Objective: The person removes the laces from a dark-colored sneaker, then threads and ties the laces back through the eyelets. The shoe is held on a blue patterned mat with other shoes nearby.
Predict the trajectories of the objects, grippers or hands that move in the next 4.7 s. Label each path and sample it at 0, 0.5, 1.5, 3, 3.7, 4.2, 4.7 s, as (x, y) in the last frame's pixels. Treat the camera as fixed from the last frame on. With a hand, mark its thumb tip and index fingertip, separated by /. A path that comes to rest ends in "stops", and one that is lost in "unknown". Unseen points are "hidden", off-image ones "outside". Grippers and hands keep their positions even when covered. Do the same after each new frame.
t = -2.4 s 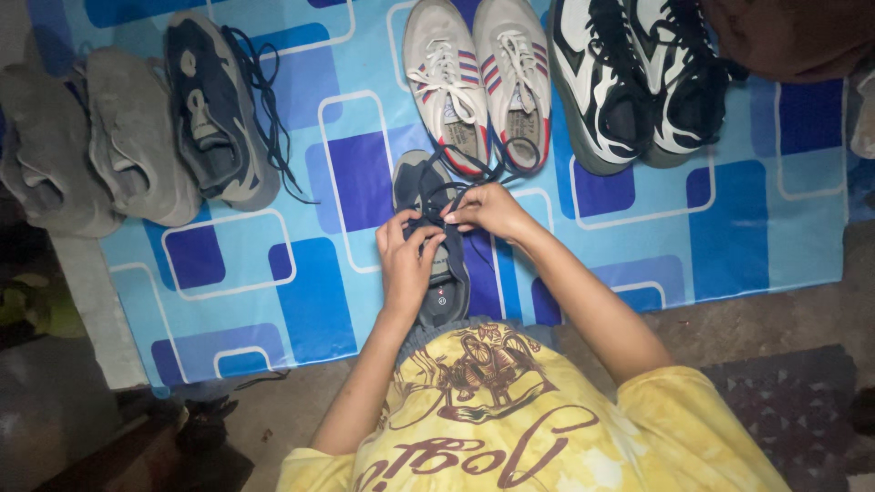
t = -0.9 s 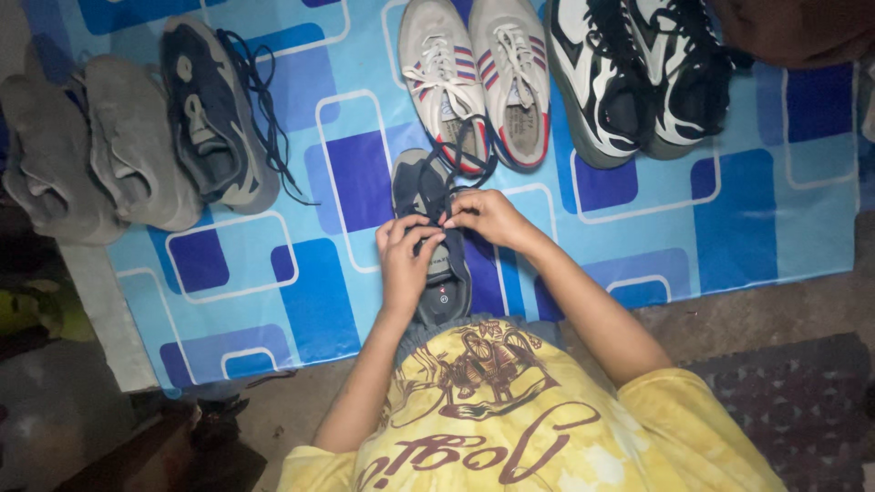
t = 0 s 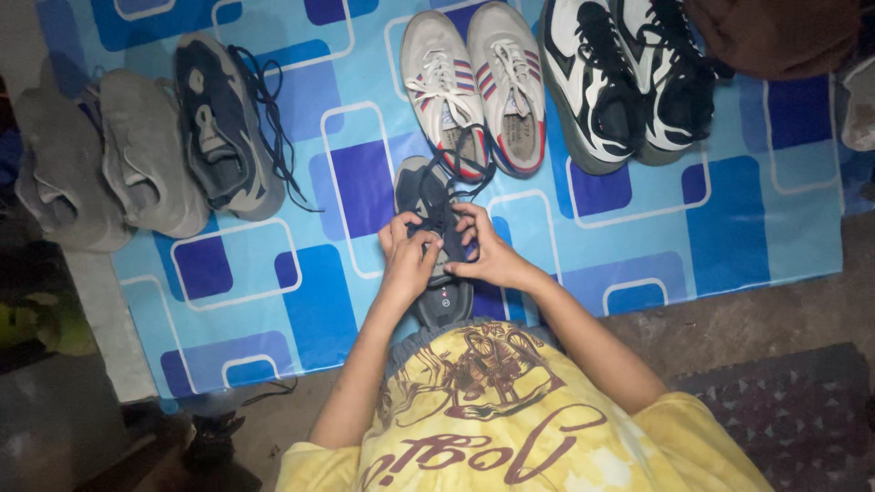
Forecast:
dark shoelace: (443, 198) (446, 190) (479, 258) (461, 229) (462, 208) (464, 230) (446, 226)
left hand: (439, 245)/(434, 241) (446, 289)/(439, 284) (419, 166)/(424, 153) (418, 204)/(415, 186) (418, 210)/(441, 198) (414, 231)/(404, 218) (356, 219)/(343, 216)
right hand: (448, 273)/(454, 207) (455, 262)/(451, 209) (563, 282)/(544, 293) (524, 165)/(509, 173) (452, 244)/(461, 245) (472, 256)/(478, 254) (521, 220)/(514, 211)

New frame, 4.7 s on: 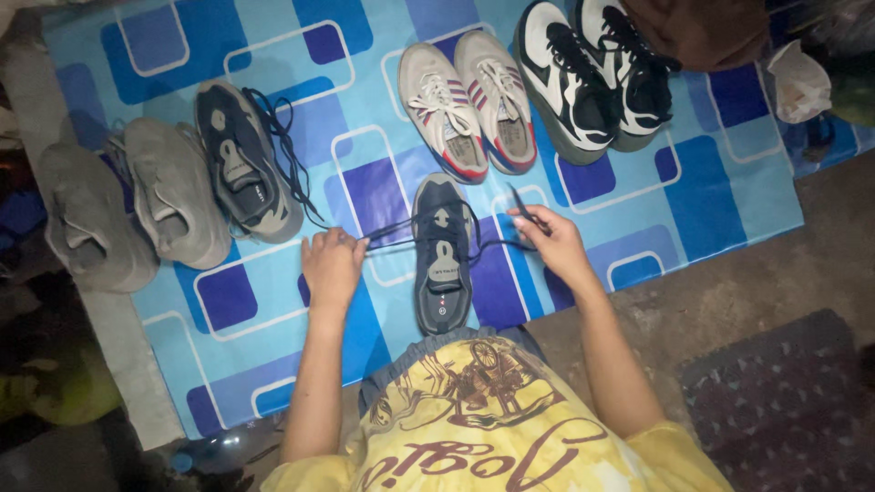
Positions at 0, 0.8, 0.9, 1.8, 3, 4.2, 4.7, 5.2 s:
navy and gray sneaker: (442, 254) (440, 254) (439, 254) (432, 256) (432, 259) (426, 268) (410, 271) (424, 267)
dark shoelace: (451, 239) (432, 228) (433, 227) (448, 238) (442, 238) (385, 262) (384, 263) (374, 284)
left hand: (366, 244)/(352, 243) (442, 263)/(429, 247) (437, 259)/(428, 248) (423, 255)/(423, 251) (417, 255)/(416, 247) (340, 288)/(334, 278) (419, 298)/(409, 282) (343, 291)/(345, 281)
right hand: (519, 223)/(510, 217) (466, 264)/(468, 250) (466, 259)/(471, 254) (456, 248)/(457, 241) (438, 253)/(439, 245) (416, 308)/(413, 302) (415, 339)/(410, 332) (451, 289)/(457, 273)

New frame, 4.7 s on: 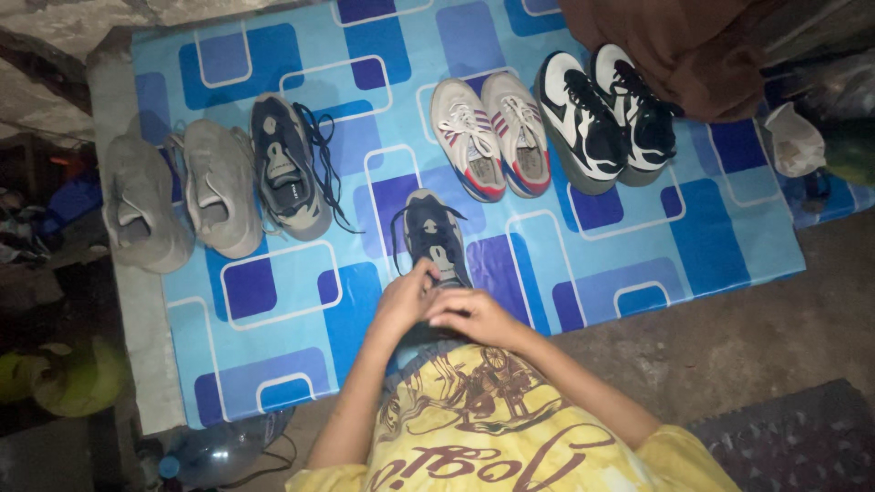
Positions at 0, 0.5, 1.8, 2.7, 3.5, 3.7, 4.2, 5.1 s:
dark shoelace: (413, 253) (400, 275) (411, 269) (439, 208) (470, 166) (473, 188) (452, 216) (437, 222)
left hand: (441, 289)/(433, 275) (371, 279)/(374, 269) (399, 256)/(403, 260) (350, 213)/(361, 215) (441, 253)/(435, 244) (449, 270)/(435, 258) (449, 267)/(431, 265) (439, 266)/(434, 266)
right hand: (436, 323)/(432, 316) (470, 290)/(477, 274) (463, 265)/(451, 246) (508, 196)/(508, 185) (512, 158)/(504, 154) (467, 212)/(459, 209) (448, 249)/(443, 242) (448, 248)/(445, 246)

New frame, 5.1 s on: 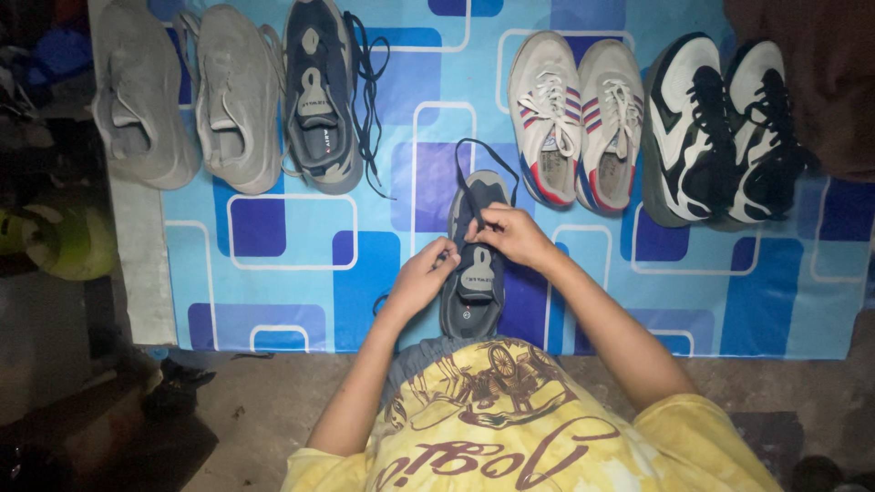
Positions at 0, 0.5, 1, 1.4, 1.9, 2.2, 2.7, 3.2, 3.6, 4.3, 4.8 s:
navy and gray sneaker: (476, 256) (478, 258) (479, 258) (479, 257) (476, 257) (477, 257) (476, 266) (483, 268) (484, 269) (467, 240) (467, 238)
dark shoelace: (470, 205) (471, 205) (463, 210) (460, 217) (453, 228) (449, 236) (446, 239) (456, 247) (434, 286) (435, 219) (439, 222)
left hand: (458, 259)/(452, 253) (459, 260)/(456, 258) (457, 260)/(455, 259) (456, 260)/(450, 255) (449, 262)/(450, 254) (449, 262)/(451, 260) (458, 263)/(453, 257) (458, 294)/(447, 291) (457, 226)/(460, 218) (461, 139)/(447, 151) (455, 150)/(454, 162)
right hand: (474, 238)/(471, 235) (475, 238)/(472, 233) (474, 240)/(469, 237) (478, 244)/(468, 233) (471, 256)/(456, 245) (466, 260)/(450, 249) (465, 255)/(451, 223) (473, 270)/(459, 257) (466, 284)/(450, 278) (460, 246)/(458, 238) (461, 244)/(461, 235)

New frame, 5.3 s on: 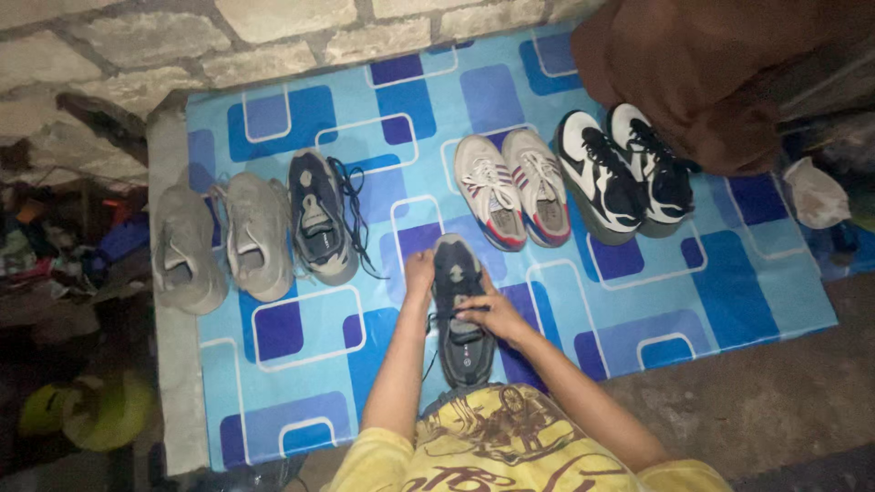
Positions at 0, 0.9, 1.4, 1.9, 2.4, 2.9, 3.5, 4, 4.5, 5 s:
navy and gray sneaker: (461, 310) (447, 304) (435, 318) (431, 325) (452, 311) (455, 302) (460, 304) (458, 304) (460, 307) (461, 311)
dark shoelace: (436, 314) (422, 314) (414, 325) (410, 337) (425, 321) (475, 350) (550, 306) (543, 314) (472, 290) (474, 305)
left hand: (432, 235)/(436, 251) (409, 224)/(406, 230) (413, 244)/(413, 251) (404, 251)/(401, 257) (408, 235)/(407, 228) (444, 270)/(435, 258) (435, 267)/(436, 260) (458, 304)/(434, 289) (452, 323)/(436, 316) (451, 327)/(437, 319)
right hand: (461, 316)/(459, 304) (453, 333)/(450, 284) (459, 345)/(448, 337) (459, 350)/(447, 342) (469, 332)/(465, 328) (491, 368)/(482, 373) (686, 301)/(665, 301) (631, 294)/(624, 298) (462, 309)/(464, 294) (470, 343)/(474, 333)

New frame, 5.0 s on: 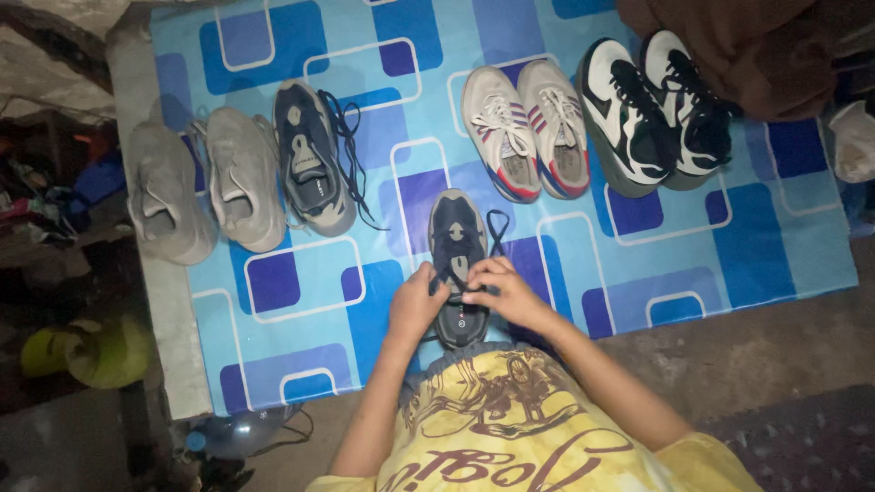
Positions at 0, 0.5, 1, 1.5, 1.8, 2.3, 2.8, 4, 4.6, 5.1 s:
navy and gray sneaker: (458, 269) (456, 267) (454, 267) (458, 268) (489, 272) (540, 270) (569, 277) (608, 265) stops
dark shoelace: (472, 262) (508, 249) (526, 233) (501, 248) (547, 226) (589, 230) (607, 251) (567, 284) (600, 279) (545, 274)
left hand: (448, 285)/(433, 277) (419, 307)/(410, 314) (440, 314)/(431, 322) (450, 280)/(425, 264) (474, 281)/(461, 264) (535, 291)/(521, 280) (554, 292)/(543, 282) (557, 273)/(569, 283) (584, 255)/(586, 240) (601, 268)/(597, 262)
right hand: (467, 302)/(471, 292) (619, 226)/(609, 240) (656, 204)/(645, 206) (558, 269)/(545, 255) (618, 222)/(599, 225) (626, 226)/(605, 234) (622, 239)/(601, 243) (572, 342)/(557, 331) (611, 269)/(613, 262) (627, 272)/(615, 255)

